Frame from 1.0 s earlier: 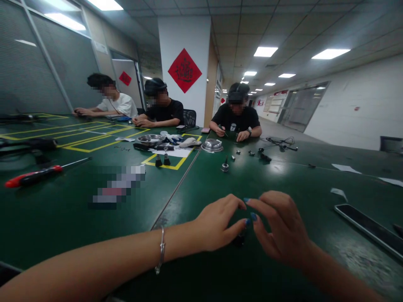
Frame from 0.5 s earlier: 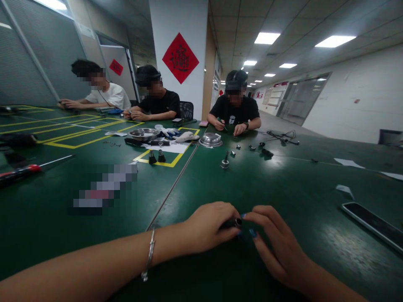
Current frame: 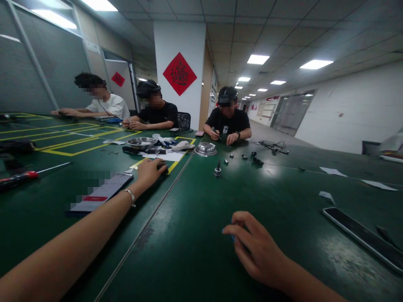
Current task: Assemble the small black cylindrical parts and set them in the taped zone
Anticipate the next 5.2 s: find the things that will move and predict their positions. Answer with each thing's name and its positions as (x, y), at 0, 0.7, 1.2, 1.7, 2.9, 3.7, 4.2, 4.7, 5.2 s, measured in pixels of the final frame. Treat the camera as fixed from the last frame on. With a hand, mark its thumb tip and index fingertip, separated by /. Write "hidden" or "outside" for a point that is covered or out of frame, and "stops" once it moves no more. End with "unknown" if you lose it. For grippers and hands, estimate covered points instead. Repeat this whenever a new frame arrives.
small black cylindrical part: hidden hidden hidden (157, 161) (174, 173) (187, 164) hidden hidden hidden
left hand: (166, 167)/(163, 163) (151, 165)/(148, 153) unknown
right hand: (239, 242)/(224, 234) (240, 246)/(223, 241) (238, 251)/(223, 247) (235, 250)/(224, 247) (237, 250)/(224, 247) (234, 250)/(220, 246) (235, 259)/(222, 252) stops

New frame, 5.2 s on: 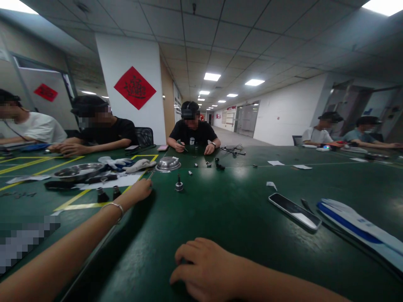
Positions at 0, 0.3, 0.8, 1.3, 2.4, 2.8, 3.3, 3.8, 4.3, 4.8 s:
small black cylindrical part: hidden (178, 219) (158, 246) (166, 246) (168, 247) (171, 256) (169, 258) (167, 260) stops
left hand: (149, 189)/(153, 188) (176, 221)/(181, 215) (159, 259)/(161, 236) (158, 258)/(171, 242) (169, 255)/(173, 244) (175, 267)/(177, 255) (175, 266)/(179, 256) (176, 264)/(180, 256) (178, 273)/(180, 256) (177, 265)/(179, 260)
right hand: (185, 289)/(173, 283) (186, 284)/(168, 276) (184, 259)/(172, 232) (197, 237)/(188, 230) (186, 246)/(176, 243) (180, 256)/(174, 249) (184, 260)/(166, 251) (182, 267)/(166, 262) (181, 276)/(165, 261) (181, 282)/(162, 268)

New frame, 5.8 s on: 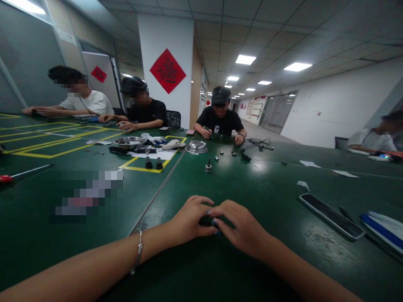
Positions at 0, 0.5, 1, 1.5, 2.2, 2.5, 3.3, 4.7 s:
small black cylindrical part: (159, 164) (159, 164) (159, 164) (159, 164) (161, 166) (163, 169) (162, 166) (172, 174)
small black cylindrical part: (207, 220) (209, 221) (158, 185) (143, 168) stops
left hand: (214, 233)/(217, 220) (216, 232)/(219, 225) (154, 187)/(157, 180) (139, 164)/(132, 152) (161, 166)/(161, 160) (162, 166)/(164, 163) (163, 167)/(165, 161) (175, 178)/(172, 176)
right hand: (218, 221)/(210, 218) (219, 227)/(207, 220) (221, 233)/(207, 221) (221, 234)/(205, 224) (216, 234)/(201, 227) (218, 234)/(203, 230) (220, 239)/(206, 236) (220, 241)/(207, 238)

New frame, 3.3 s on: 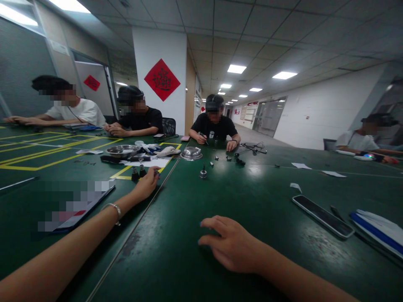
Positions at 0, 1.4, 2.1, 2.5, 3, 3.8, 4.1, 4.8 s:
small black cylindrical part: (156, 174) (165, 183) (199, 228) (203, 220) (207, 219) (204, 222) (203, 222) (202, 225)
left hand: (158, 175)/(159, 169) (169, 186)/(166, 185) (208, 241)/(205, 221) (207, 213)/(202, 209) (206, 220)/(210, 208) (211, 230)/(214, 214) (210, 228)/(212, 223) (210, 234)/(214, 226)
right hand: (214, 247)/(201, 244) (214, 249)/(201, 247) (211, 245)/(205, 236) (214, 231)/(206, 217) (210, 231)/(204, 229) (216, 224)/(204, 216) (215, 225)/(203, 218) (215, 227)/(208, 231)

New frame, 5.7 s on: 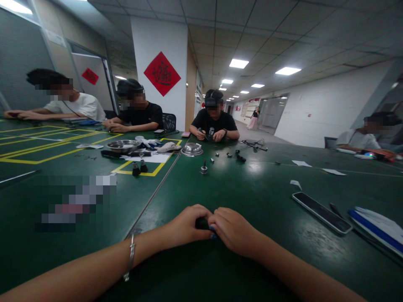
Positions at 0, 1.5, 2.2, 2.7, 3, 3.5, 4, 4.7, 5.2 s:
small black cylindrical part: (203, 224) (201, 225) (211, 224) (205, 221) (198, 197) (151, 168) (153, 164) stops
left hand: (212, 237)/(215, 226) (212, 237)/(215, 227) (213, 237)/(215, 227) (213, 232)/(214, 228) (200, 201)/(200, 198) (157, 171)/(151, 165) (138, 169)/(135, 157) (156, 174)/(157, 169) (138, 171)/(134, 163)
right hand: (211, 226)/(210, 231) (211, 224)/(204, 219) (223, 220)/(214, 202) (216, 228)/(210, 227) (219, 230)/(207, 216) (215, 232)/(203, 224) (216, 235)/(204, 229) (215, 239)/(204, 236) (215, 237)/(204, 236)

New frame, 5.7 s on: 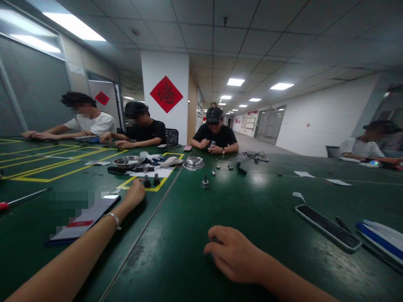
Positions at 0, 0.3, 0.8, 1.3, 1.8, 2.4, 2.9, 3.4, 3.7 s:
small black cylindrical part: (145, 181) (147, 180) (159, 186) (161, 189) (156, 188) (198, 204) (212, 231) stops
right hand: (217, 256)/(206, 254) (217, 257)/(206, 254) (218, 259)/(207, 257) (218, 259)/(207, 258) (218, 260)/(207, 258) (216, 253)/(205, 243) (217, 235)/(211, 231) (223, 224)/(218, 222) (219, 232)/(211, 226)

